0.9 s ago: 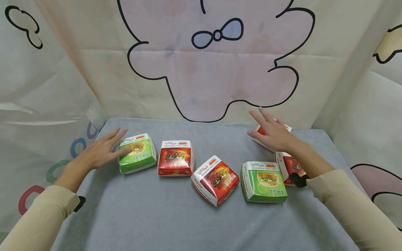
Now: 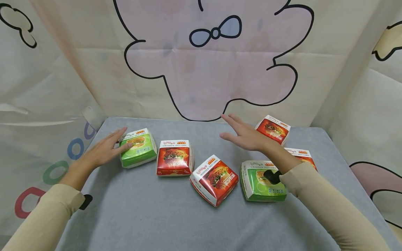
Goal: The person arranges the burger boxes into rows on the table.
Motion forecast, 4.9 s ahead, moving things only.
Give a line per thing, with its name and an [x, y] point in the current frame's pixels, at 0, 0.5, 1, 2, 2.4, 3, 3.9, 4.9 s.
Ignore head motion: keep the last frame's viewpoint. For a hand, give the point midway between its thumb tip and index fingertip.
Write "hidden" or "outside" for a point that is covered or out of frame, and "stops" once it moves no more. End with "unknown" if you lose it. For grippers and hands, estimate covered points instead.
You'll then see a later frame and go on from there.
green burger box: [138, 147] [140, 145] [142, 140] [147, 136] [149, 134] [155, 130] [163, 127] [169, 125]
right hand: [224, 125] [213, 125] [206, 126] [189, 128] [188, 129] [188, 129] [184, 130] [181, 129]

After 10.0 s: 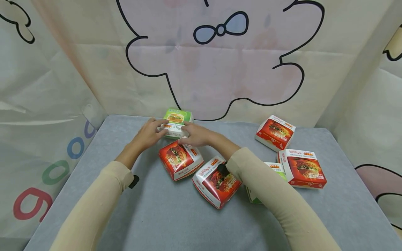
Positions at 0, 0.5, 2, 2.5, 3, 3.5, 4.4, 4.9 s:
left hand: [170, 127] [171, 127] [172, 128] [168, 127] [178, 143] [179, 150] [175, 147] [172, 148]
right hand: [182, 134] [185, 133] [186, 134] [188, 132] [189, 140] [188, 146] [185, 145] [187, 148]

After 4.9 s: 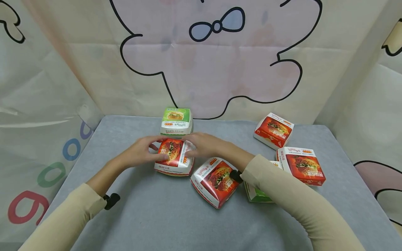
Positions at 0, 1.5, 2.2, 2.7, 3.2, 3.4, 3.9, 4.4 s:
left hand: [170, 147] [168, 147] [168, 150] [167, 150] [170, 146] [176, 146] [195, 162] [206, 176]
right hand: [185, 148] [182, 151] [183, 151] [183, 151] [188, 148] [197, 147] [218, 163] [224, 178]

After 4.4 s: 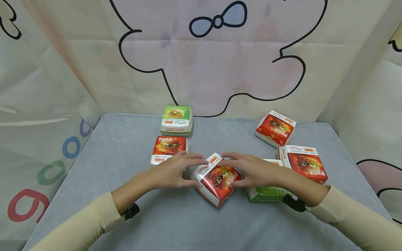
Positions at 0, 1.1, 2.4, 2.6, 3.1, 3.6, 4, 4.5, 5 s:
red burger box: [216, 179] [217, 175] [216, 173] [216, 173] [216, 172] [218, 170] [217, 170] [216, 168] [216, 167]
right hand: [225, 177] [230, 170] [226, 174] [227, 174] [229, 170] [228, 170] [228, 168] stops

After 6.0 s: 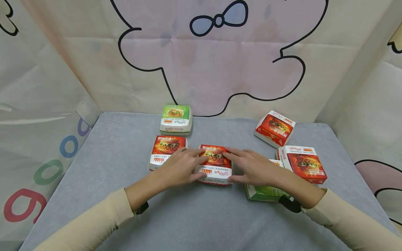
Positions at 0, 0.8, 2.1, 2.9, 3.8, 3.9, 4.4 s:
left hand: [211, 168] [210, 163] [216, 163] [247, 188] [260, 206] [259, 205] [258, 200]
right hand: [229, 168] [228, 163] [243, 160] [264, 164] [262, 164] [263, 164] [263, 160]

